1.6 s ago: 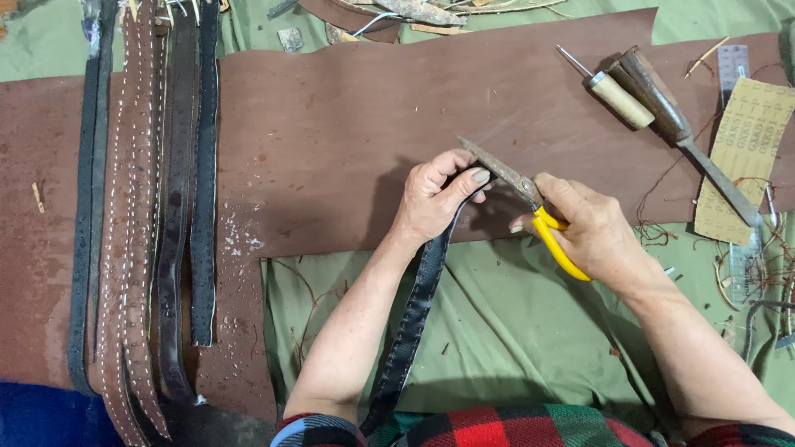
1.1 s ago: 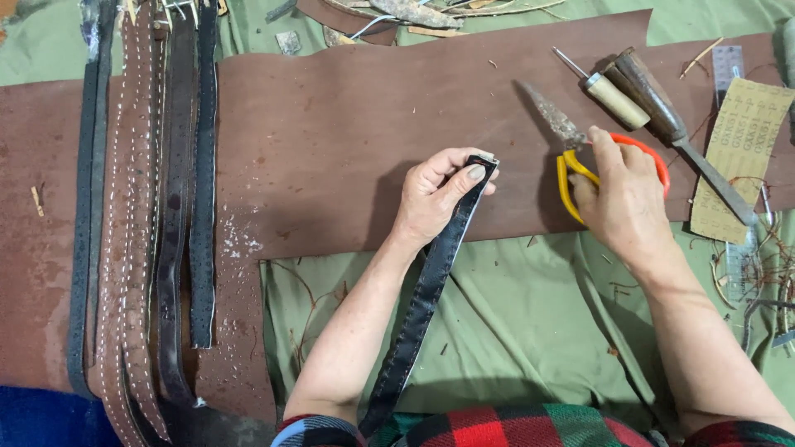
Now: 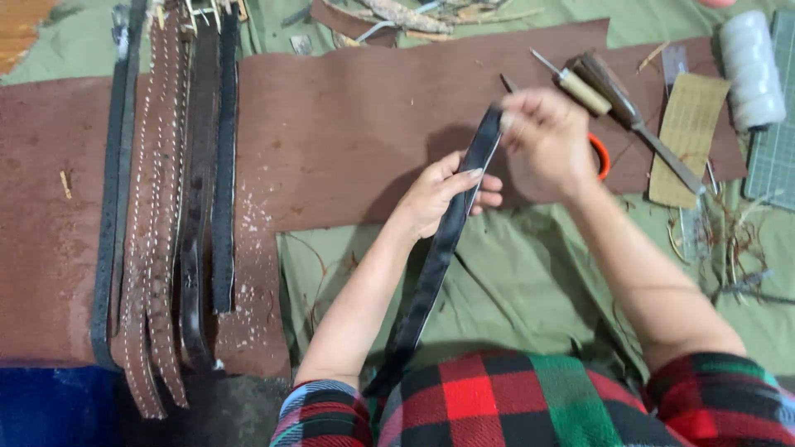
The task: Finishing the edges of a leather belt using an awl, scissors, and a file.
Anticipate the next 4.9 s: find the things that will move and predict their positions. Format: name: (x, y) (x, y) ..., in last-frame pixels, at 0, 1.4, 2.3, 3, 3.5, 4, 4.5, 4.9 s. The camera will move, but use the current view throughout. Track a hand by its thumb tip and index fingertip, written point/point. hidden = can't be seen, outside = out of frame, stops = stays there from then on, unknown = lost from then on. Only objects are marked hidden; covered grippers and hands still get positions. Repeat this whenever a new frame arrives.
black leather strap: (440, 255) (458, 151) (434, 146) (433, 157) (437, 152) (434, 154) stops
scissors with yellow and orange handles: (556, 132) (556, 132) (556, 132) (556, 132) (546, 127) (588, 160) (545, 182) (510, 192)
awl with pale wooden handle: (576, 87) (576, 87) (576, 87) (589, 68) (594, 20) stops
left hand: (479, 169)/(488, 154) (456, 187)/(448, 157) (406, 195)/(417, 202) (410, 198)/(415, 209) (410, 197)/(414, 208) (409, 197)/(414, 208) (409, 197)/(414, 209) (405, 200)/(410, 213)
right hand: (503, 112)/(505, 101) (464, 129)/(454, 119) (485, 135)/(485, 124) (591, 87)/(610, 96) (523, 144)/(537, 116) (574, 184)/(592, 145) (534, 207)/(532, 159) (495, 199)/(490, 176)

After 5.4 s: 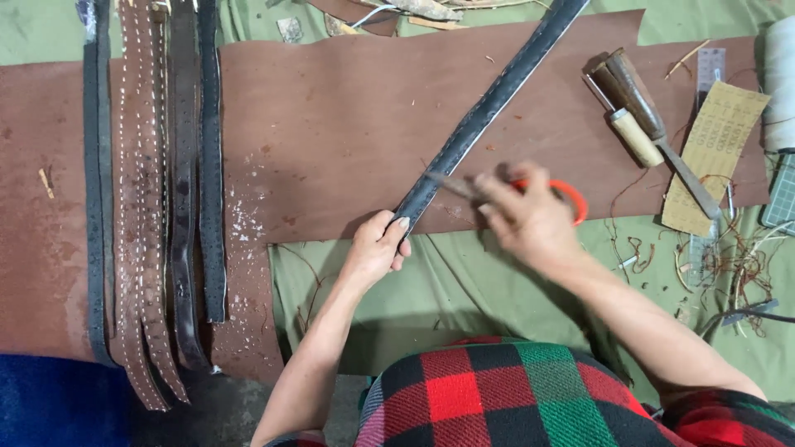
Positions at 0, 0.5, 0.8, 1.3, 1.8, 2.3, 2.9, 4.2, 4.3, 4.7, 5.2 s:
black leather strap: (437, 171) (439, 170) (441, 170) (447, 158) (450, 163) (444, 167) (446, 168) (429, 118) (376, 89) (395, 156) (391, 163)
scissors with yellow and orange handles: (507, 199) (527, 165) (575, 124) (570, 123) (599, 102) (605, 82) (575, 121) (612, 107) (613, 105) (605, 112) (478, 152)
file with thick wooden handle: (658, 137) (658, 137) (658, 137) (658, 137) (695, 114) stops
left hand: (402, 221)/(407, 235) (396, 225)/(402, 239) (390, 229)/(393, 246) (374, 242)/(380, 257) (368, 255)/(364, 271) (365, 256)/(362, 272) (364, 258)/(368, 270) (346, 55)/(373, 48) (336, 95)/(346, 115) (377, 179)/(379, 173) (370, 182)/(391, 180)
right hand: (493, 206)/(487, 180) (509, 178)/(508, 154) (555, 130)/(559, 109) (551, 131)/(555, 110) (582, 103)/(594, 83) (591, 84)/(606, 72) (568, 125)/(575, 105) (616, 104)/(628, 89) (615, 105)/(626, 91) (593, 115)/(616, 88) (469, 158)/(464, 140)

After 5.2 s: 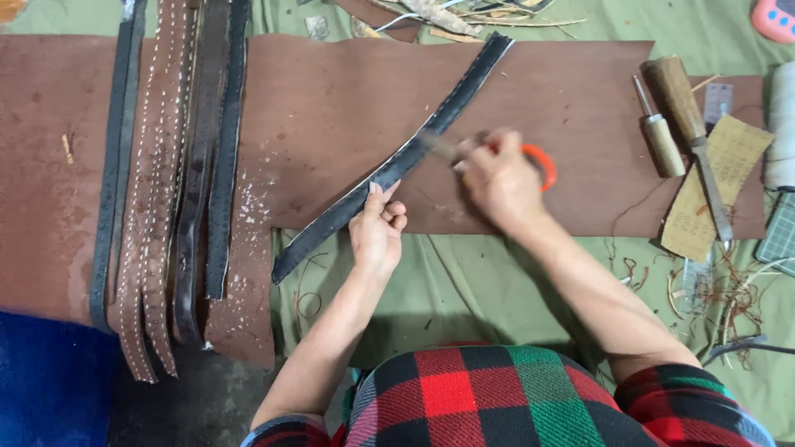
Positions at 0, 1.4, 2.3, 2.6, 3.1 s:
black leather strap: (397, 164) (409, 166) (409, 168) (409, 167) (426, 181)
scissors with yellow and orange handles: (482, 163) (515, 156) (534, 131) (581, 95) (590, 120)
left hand: (375, 180)/(395, 180) (432, 179)/(434, 167) (430, 178)/(435, 166) (424, 175)/(426, 161) (443, 196)/(454, 170)
right hand: (473, 167)/(469, 149) (510, 158)/(514, 141) (528, 134)/(539, 118) (575, 95)/(587, 85) (568, 131)/(598, 97)

